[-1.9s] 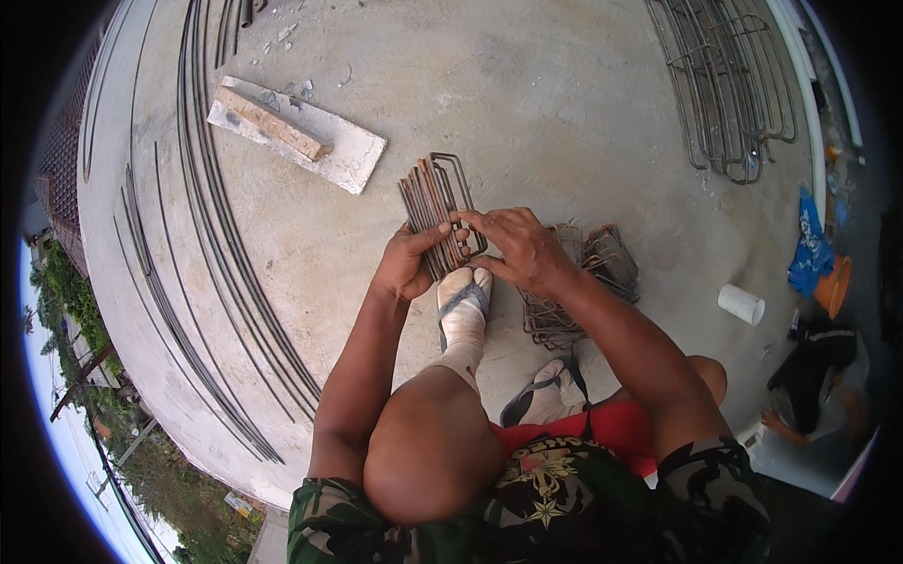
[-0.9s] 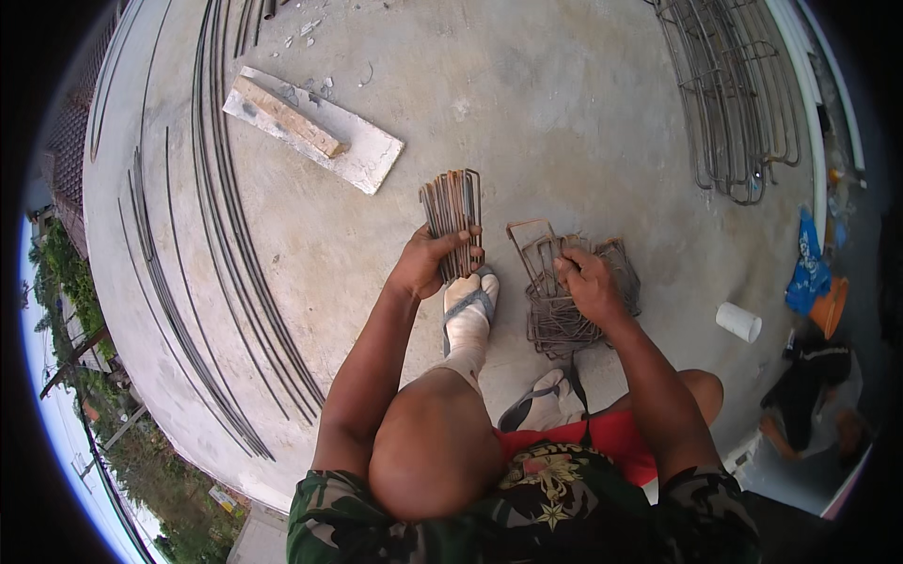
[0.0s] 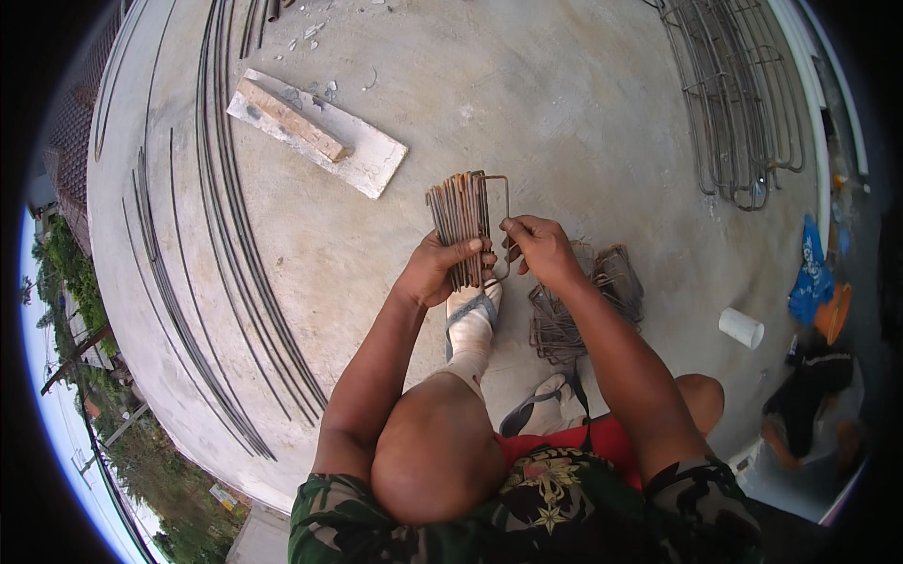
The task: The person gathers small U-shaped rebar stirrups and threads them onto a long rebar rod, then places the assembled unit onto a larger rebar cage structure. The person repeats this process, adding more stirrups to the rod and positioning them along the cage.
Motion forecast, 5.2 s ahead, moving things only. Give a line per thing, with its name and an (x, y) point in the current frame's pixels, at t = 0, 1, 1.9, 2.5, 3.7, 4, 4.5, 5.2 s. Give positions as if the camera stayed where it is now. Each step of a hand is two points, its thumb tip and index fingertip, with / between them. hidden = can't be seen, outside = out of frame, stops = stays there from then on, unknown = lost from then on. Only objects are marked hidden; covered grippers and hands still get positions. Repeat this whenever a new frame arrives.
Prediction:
bundle of rusty rebar stirrups: (461, 228) (445, 237) (463, 238) (451, 238) (479, 244) (475, 246) (478, 249) (441, 236)
rectangular rebar stirrup: hidden (593, 269) (523, 251) (493, 233) hidden hidden hidden hidden
left hand: (475, 243)/(480, 234) (452, 244)/(454, 238) (471, 247)/(481, 238) (472, 245)/(480, 236) (481, 255)/(493, 251) (479, 257)/(491, 252) (477, 261)/(490, 255) (454, 240)/(461, 238)
right hand: (512, 224)/(512, 231) (597, 265)/(586, 262) (532, 259)/(515, 247) (505, 254)/(504, 224) (495, 228)/(487, 232) (485, 237)/(481, 236) (480, 240)/(477, 236) (565, 273)/(580, 269)

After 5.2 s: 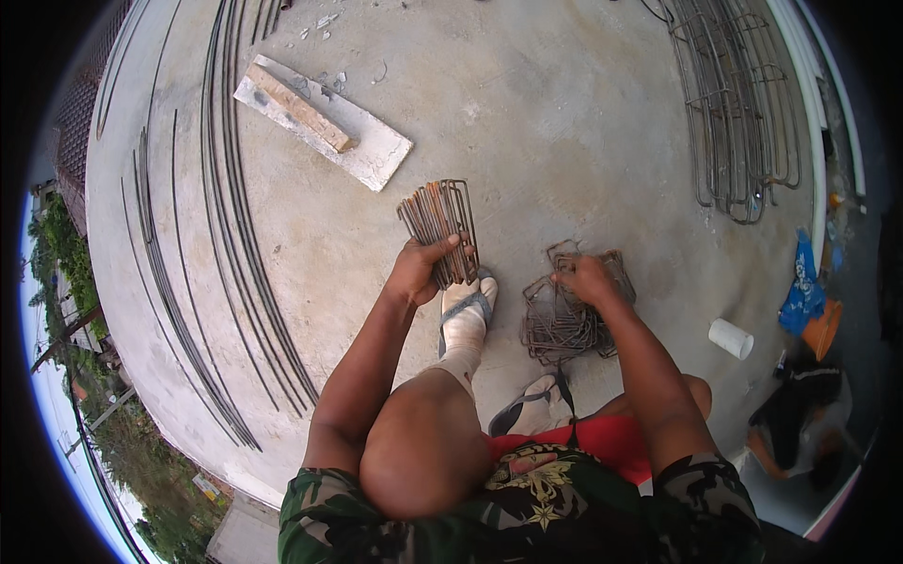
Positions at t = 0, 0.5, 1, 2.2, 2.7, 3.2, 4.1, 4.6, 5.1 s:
bundle of rusty rebar stirrups: (442, 231) (448, 229) (460, 227) (456, 226) (457, 226) (457, 230) (446, 230) stops
rectangular rebar stirrup: hidden hidden hidden (599, 224) (597, 214) (582, 198) hidden hidden hidden
rectangular rebar stirrup: hidden hidden hidden hidden hidden (565, 201) (562, 204) (575, 176) (537, 267)
right hand: (560, 275)/(575, 273) (587, 289)/(593, 284) (635, 278)/(645, 269) (600, 238)/(600, 241) (601, 219)/(596, 224) (608, 219)/(604, 203) (560, 243)/(571, 243) (613, 205)/(603, 202) (578, 234)/(569, 232)

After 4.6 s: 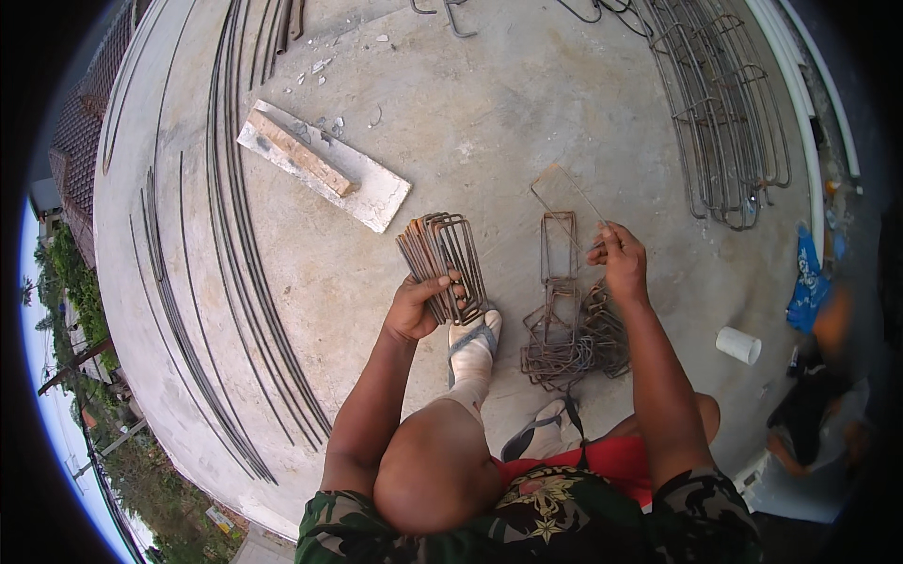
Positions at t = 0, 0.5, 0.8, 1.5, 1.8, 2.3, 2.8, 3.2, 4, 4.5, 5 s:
bundle of rusty rebar stirrups: (443, 266) (444, 270) (467, 277) (443, 274) (446, 270) (453, 267) (446, 274) (442, 272) (462, 279) (471, 280) (482, 287)
rectangular rebar stirrup: (569, 204) (535, 297) (493, 282) hidden hidden hidden hidden hidden hidden hidden hidden
rectangular rebar stirrup: (559, 247) (559, 247) (559, 247) (561, 241) (539, 236) (479, 268) hidden hidden hidden hidden hidden
rectangular rebar stirrup: (559, 251) (559, 251) (559, 251) (559, 251) (559, 251) (559, 251) (559, 250) (538, 234) (506, 281) hidden hidden
left hand: (445, 278)/(453, 271) (450, 283)/(456, 273) (478, 297)/(486, 283) (446, 287)/(461, 273) (446, 282)/(465, 267) (452, 279)/(475, 265) (440, 285)/(466, 273) (438, 288)/(464, 275) (450, 293)/(474, 279) (470, 302)/(487, 282) (480, 305)/(497, 290)
right hand: (607, 230)/(598, 228) (572, 263)/(563, 262) (499, 256)/(492, 249) (574, 260)/(580, 257) (556, 266)/(557, 258) (486, 304)/(491, 286) (567, 266)/(577, 261) (571, 240)/(570, 233) (523, 260)/(513, 258) (482, 281)/(484, 282) (499, 264)/(485, 269)

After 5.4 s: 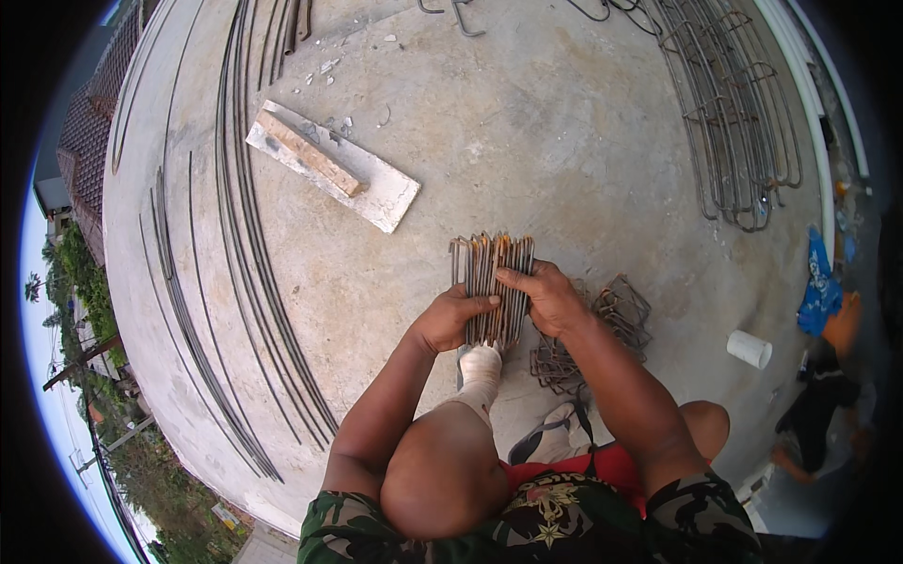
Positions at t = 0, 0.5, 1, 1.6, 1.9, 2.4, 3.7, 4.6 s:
bundle of rusty rebar stirrups: (494, 288) (498, 288) (484, 285) (467, 277) (468, 276) (485, 278) (517, 280) (710, 418)
rectangular rebar stirrup: hidden hidden hidden (613, 301) (667, 279) (607, 299) (628, 306) (634, 303)
left hand: (493, 299)/(506, 291) (496, 303)/(509, 289) (474, 299)/(489, 286) (457, 287)/(479, 275) (459, 287)/(482, 276) (463, 286)/(492, 281) (508, 295)/(531, 280) (724, 462)/(719, 433)
right hand: (504, 270)/(492, 266) (504, 269)/(495, 271) (479, 282)/(488, 290) (627, 295)/(629, 291) (682, 265)/(674, 266) (644, 273)/(632, 262) (636, 331)/(640, 311) (692, 507)/(716, 455)

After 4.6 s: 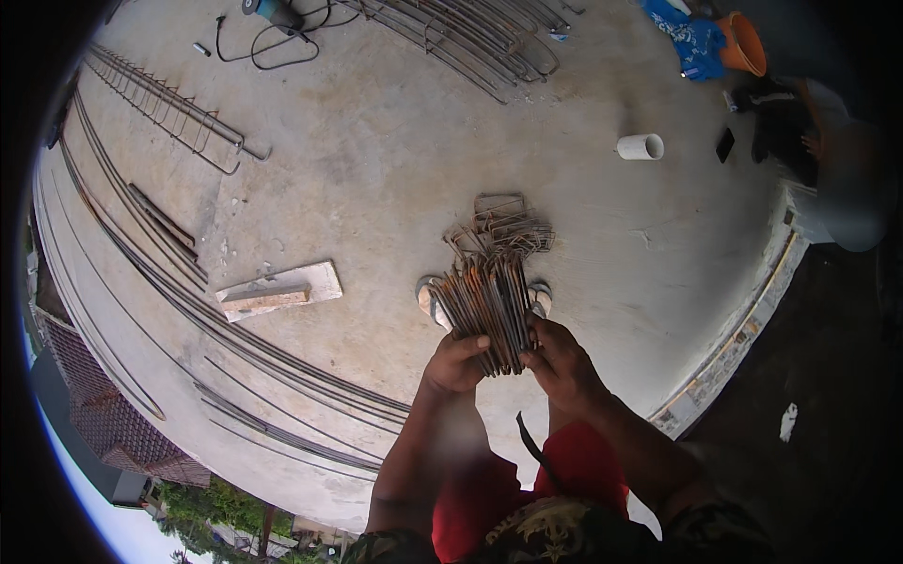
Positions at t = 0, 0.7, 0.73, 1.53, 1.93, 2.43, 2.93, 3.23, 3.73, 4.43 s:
bundle of rusty rebar stirrups: (485, 313) (564, 251) (577, 244) (741, 81) outside outside hidden hidden hidden hidden
left hand: (487, 341)/(513, 310) (580, 285)/(582, 259) (593, 277)/(594, 252) (766, 92)/(727, 82) outside unknown
right hand: (523, 359)/(531, 318) (634, 338)/(656, 297) (636, 336)/(656, 294) (706, 178)/(701, 166) (722, 107)/(722, 94) (751, 58)/(743, 59) outside unknown

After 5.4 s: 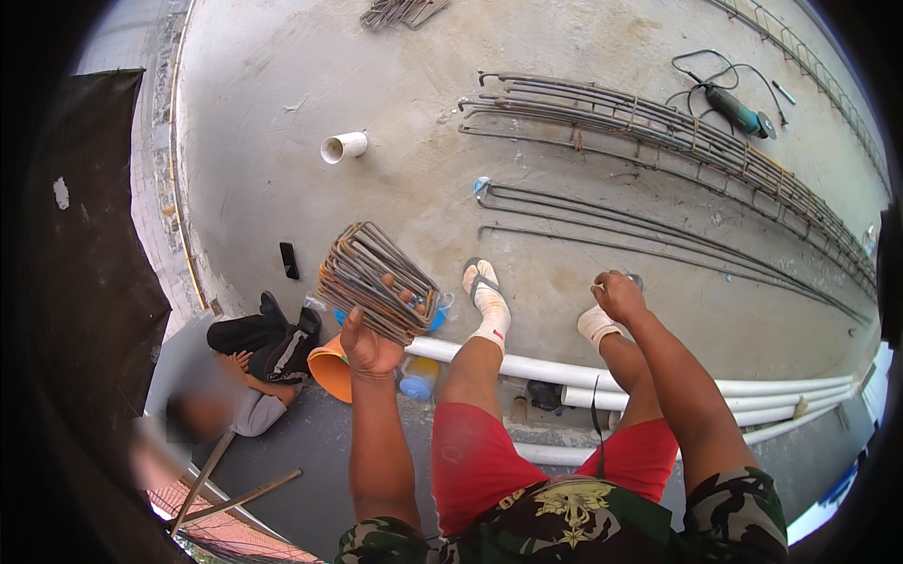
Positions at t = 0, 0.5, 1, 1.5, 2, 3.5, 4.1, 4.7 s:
bundle of rusty rebar stirrups: (378, 282) (432, 207) (428, 203) (427, 224) (435, 230) (457, 229) (476, 228) (448, 230)
long hooked rebar rod: (680, 247) (654, 247) (655, 239) (665, 248) (661, 248) (668, 245) stops
left hand: (355, 308)/(375, 271) (413, 220)/(430, 200) (412, 205)/(430, 191) (419, 223)/(433, 210) (431, 228)/(446, 220) (458, 228)/(472, 225) (477, 229)/(492, 224) (444, 228)/(457, 221)
right hand: (595, 292)/(599, 286) (577, 230)/(576, 225) (576, 223)/(576, 220) (576, 235)/(575, 233) (574, 236)/(571, 232) (577, 234)/(574, 231) stops

